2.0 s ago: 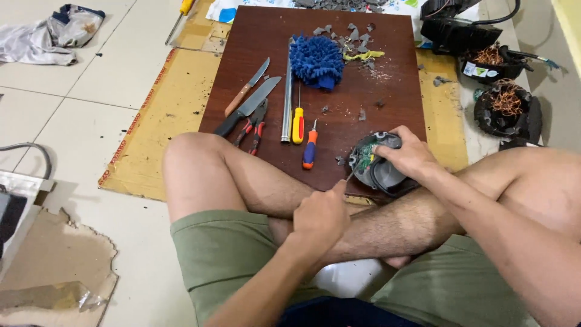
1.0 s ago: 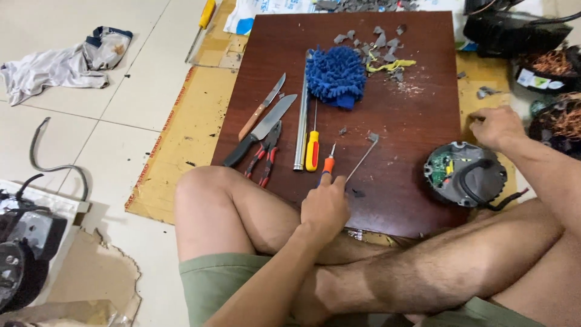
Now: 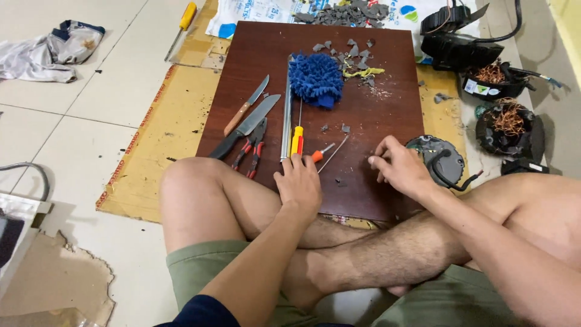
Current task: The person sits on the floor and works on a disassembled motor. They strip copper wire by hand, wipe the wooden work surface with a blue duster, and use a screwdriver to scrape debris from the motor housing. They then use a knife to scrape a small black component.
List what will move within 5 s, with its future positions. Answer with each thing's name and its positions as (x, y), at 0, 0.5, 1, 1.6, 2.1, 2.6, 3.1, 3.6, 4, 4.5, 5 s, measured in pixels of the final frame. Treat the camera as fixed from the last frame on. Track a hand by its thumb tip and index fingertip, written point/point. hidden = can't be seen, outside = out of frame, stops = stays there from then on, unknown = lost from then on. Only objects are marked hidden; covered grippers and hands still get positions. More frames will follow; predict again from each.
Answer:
long thin screwdriver with dark blue handle: (325, 163) (321, 149) (272, 137) (277, 137) (276, 154) stops
short orange and blue screwdriver: (317, 156) (313, 153) (270, 144) (269, 142) (265, 152) stops
small knife with wooden handle: (247, 104) (247, 104) (247, 104) (247, 104) (246, 101) (232, 107) (335, 208) (334, 234) (342, 212) (343, 213) (343, 242)
small black component: hidden hidden hidden hidden hidden (369, 161) (376, 181) (370, 181) (368, 179) (366, 179) (362, 185)
left hand: (307, 176)/(305, 163) (317, 173)/(302, 164) (285, 161)/(261, 154) (280, 156)/(267, 149) (244, 125)/(239, 119) (230, 128)/(229, 129) (337, 230)/(345, 214) (337, 227)/(342, 229) (346, 212)/(349, 224) (345, 212)/(348, 226) (349, 215)/(357, 225)
right hand: (373, 162)/(376, 158) (355, 184)/(368, 186) (355, 187)/(367, 187) (353, 193)/(362, 191) (363, 178)/(358, 176) (373, 160)/(370, 158) (383, 179)/(375, 171) (377, 179)/(368, 170) (374, 177)/(366, 168) (374, 177)/(366, 169) (368, 181)/(359, 177)

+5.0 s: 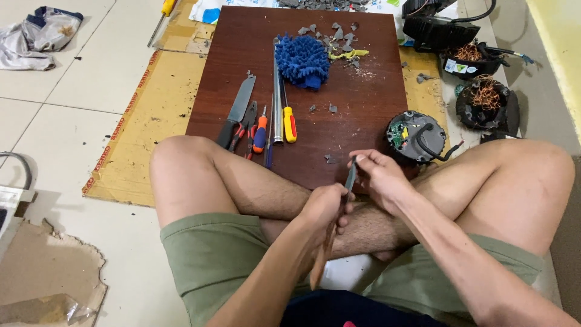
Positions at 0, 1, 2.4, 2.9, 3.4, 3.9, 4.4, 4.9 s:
small knife with wooden handle: (338, 213) (321, 183) (343, 224) (312, 196) (334, 165) (341, 162) (347, 159) hidden
left hand: (343, 186)/(351, 196) (333, 147)/(337, 165) (344, 169)/(352, 182) (341, 158)/(337, 162) (345, 173)/(348, 174) (350, 167)/(342, 178) (352, 166)/(348, 175) (358, 163)/(359, 172)
right hand: (360, 156)/(352, 153) (364, 159)/(358, 154) (360, 160)/(352, 156) (363, 162)/(358, 155) (357, 163)/(352, 158) (349, 163)/(346, 166) (349, 164)/(350, 174) (356, 162)/(352, 170)

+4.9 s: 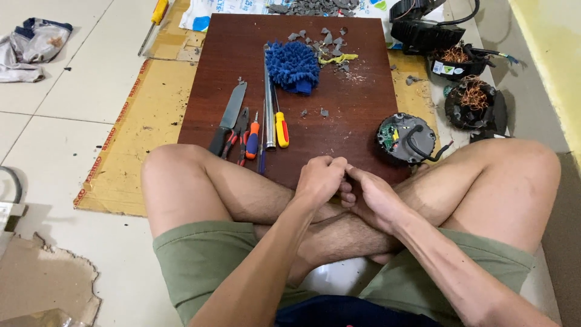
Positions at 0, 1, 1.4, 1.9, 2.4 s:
small knife with wooden handle: hidden hidden (321, 220) (321, 209) (313, 167)
left hand: (347, 168)/(349, 176) (341, 172)/(342, 182) (343, 167)/(348, 178) (349, 167)/(349, 180) (324, 170)/(325, 175)
right hand: (345, 167)/(341, 175) (340, 174)/(337, 182) (347, 168)/(340, 176) (349, 162)/(343, 178) (335, 174)/(334, 183)

